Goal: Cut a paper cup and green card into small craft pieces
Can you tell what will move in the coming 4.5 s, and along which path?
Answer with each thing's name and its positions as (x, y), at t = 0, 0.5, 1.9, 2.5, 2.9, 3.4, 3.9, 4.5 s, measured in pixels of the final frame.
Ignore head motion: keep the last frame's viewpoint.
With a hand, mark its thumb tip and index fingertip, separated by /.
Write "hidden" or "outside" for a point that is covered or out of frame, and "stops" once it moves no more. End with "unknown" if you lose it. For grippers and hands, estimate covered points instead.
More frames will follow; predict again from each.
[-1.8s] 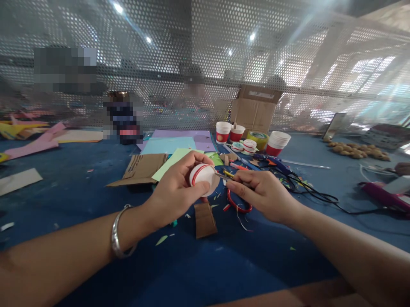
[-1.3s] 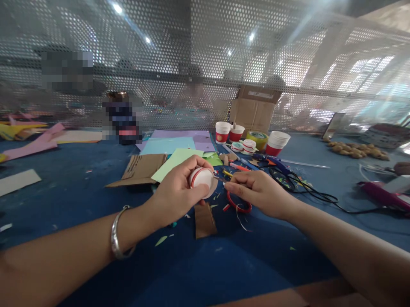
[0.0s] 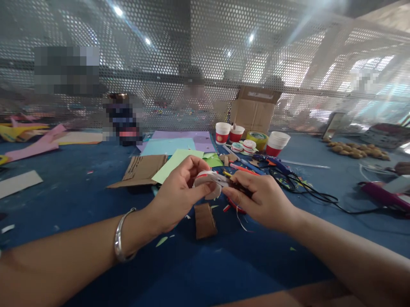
white and red paper cup base: (208, 182) (210, 183) (212, 189) (204, 180) (201, 177) (202, 179) (200, 178) (204, 177)
left hand: (221, 181)/(207, 172) (220, 184)/(204, 175) (222, 186)/(208, 176) (214, 180)/(210, 167) (209, 178)/(210, 166) (213, 180)/(211, 169) (213, 173)/(211, 170) (215, 178)/(209, 164)
right hand: (224, 190)/(240, 197) (226, 194)/(240, 198) (227, 187)/(243, 199) (226, 179)/(238, 189) (224, 182)/(240, 195) (224, 184)/(239, 199) (225, 184)/(242, 200) (227, 182)/(238, 189)

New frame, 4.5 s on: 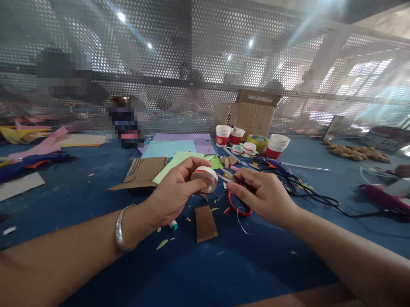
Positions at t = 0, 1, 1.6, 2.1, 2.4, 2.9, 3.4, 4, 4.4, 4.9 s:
white and red paper cup base: (205, 179) (205, 173) (200, 175) (200, 180) (200, 181) (201, 179) (203, 180) (206, 183) (210, 187) (212, 189)
dark-handled scissors: (233, 182) (228, 193) (229, 179) (227, 184) (228, 186) (229, 186) (231, 184) (231, 186) (231, 189) (233, 192)
left hand: (216, 180)/(210, 167) (208, 170)/(208, 162) (210, 179)/(209, 163) (210, 182)/(210, 169) (210, 182)/(209, 171) (215, 178)/(214, 171) (215, 178)/(211, 171) (218, 183)/(211, 176) (223, 188)/(207, 185) (226, 192)/(208, 189)
right hand: (227, 184)/(239, 192) (224, 196)/(237, 201) (227, 182)/(239, 195) (223, 187)/(240, 202) (225, 188)/(241, 203) (227, 187)/(244, 202) (228, 188)/(242, 200) (226, 192)/(238, 195) (226, 196)/(238, 199) (227, 199)/(241, 203)

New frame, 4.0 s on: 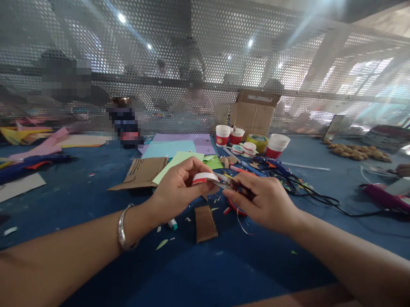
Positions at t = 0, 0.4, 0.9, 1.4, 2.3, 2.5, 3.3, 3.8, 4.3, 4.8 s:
white and red paper cup base: (206, 182) (209, 187) (211, 189) (207, 186) (214, 197) (217, 196) (206, 176) (213, 178) (217, 184) (215, 180)
dark-handled scissors: (231, 186) (231, 189) (233, 191) (234, 177) (231, 185) (233, 184) (222, 200) (227, 214) stops
left hand: (218, 183)/(211, 176) (222, 188)/(206, 185) (225, 192)/(208, 189) (223, 186)/(211, 178) (223, 177)/(221, 202) (221, 176)/(223, 199) (207, 161)/(214, 168) (219, 183)/(219, 165) (224, 189)/(223, 174) (223, 183)/(219, 176)
right hand: (226, 192)/(237, 195) (226, 196)/(237, 198) (227, 199)/(240, 203) (231, 176)/(239, 188) (226, 193)/(229, 194) (224, 190)/(230, 193) (225, 204)/(226, 204) (230, 186)/(238, 200) (227, 185)/(238, 198) (236, 178)/(244, 191)

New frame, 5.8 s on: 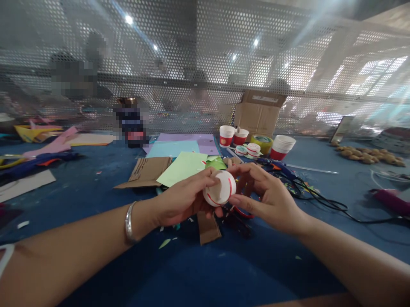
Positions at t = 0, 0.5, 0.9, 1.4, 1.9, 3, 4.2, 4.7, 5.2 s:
left hand: (220, 178)/(224, 184) (223, 178)/(228, 186) (223, 191)/(231, 185) (235, 204)/(238, 196) (229, 207)/(236, 182) (223, 204)/(230, 197) (222, 200)/(227, 199) (228, 208)/(234, 189) (228, 192)/(225, 179)
right hand: (229, 199)/(227, 174) (224, 208)/(222, 178) (226, 206)/(226, 180) (229, 213)/(223, 187) (227, 209)/(219, 184) (223, 212)/(215, 183) (225, 209)/(211, 186) (222, 206)/(212, 182) (223, 200)/(221, 173)

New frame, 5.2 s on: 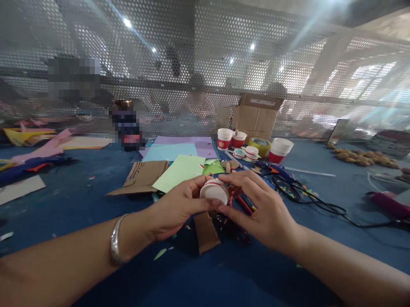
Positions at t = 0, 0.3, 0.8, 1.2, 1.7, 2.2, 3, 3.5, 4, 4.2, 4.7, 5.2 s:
white and red paper cup base: (214, 194) (215, 195) (216, 197) (214, 191) (215, 193) (220, 193) (210, 181) (196, 169) (200, 170) (199, 171) stops
yellow-handled scissors: hidden hidden hidden hidden hidden hidden hidden hidden (237, 185) (238, 186) (244, 192) (237, 186)
left hand: (227, 200)/(224, 186) (227, 202)/(219, 191) (228, 204)/(219, 195) (227, 196)/(219, 190) (225, 197)/(224, 191) (225, 191)/(235, 186) (210, 171)/(219, 171) (190, 157)/(201, 159) (196, 159)/(205, 159) (196, 160)/(205, 158) (198, 163)/(207, 164) (197, 161)/(205, 163)
right hand: (222, 208)/(220, 180) (226, 206)/(221, 187) (225, 209)/(224, 195) (229, 201)/(226, 185) (231, 198)/(226, 190) (231, 198)/(226, 185) (238, 196)/(231, 193) (230, 197)/(228, 195) (241, 201)/(244, 201) (244, 196)/(246, 197) (246, 188)/(249, 193) (230, 227)/(236, 223)

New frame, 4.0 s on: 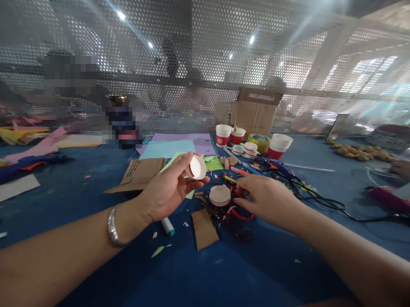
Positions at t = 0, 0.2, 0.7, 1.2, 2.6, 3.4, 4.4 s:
white and red paper cup base: (196, 167) (196, 167) (197, 172) (195, 171) (206, 179) (204, 178) (203, 175)
dark-handled scissors: (227, 221) (227, 221) (227, 221) (223, 219) (225, 183) (224, 188) (226, 187)
yellow-handled scissors: (234, 182) (235, 183) (242, 189) (234, 182) stops
left hand: (192, 155)/(202, 155) (192, 156)/(201, 155) (194, 160)/(204, 161) (193, 158)/(202, 160) (215, 193)/(213, 169) (213, 192)/(213, 168) (211, 189)/(210, 165)
right hand: (239, 198)/(242, 197) (242, 193)/(244, 194) (244, 185)/(247, 189) (228, 224)/(233, 220) (228, 183)/(230, 202) (224, 192)/(230, 205) (226, 189)/(236, 203)

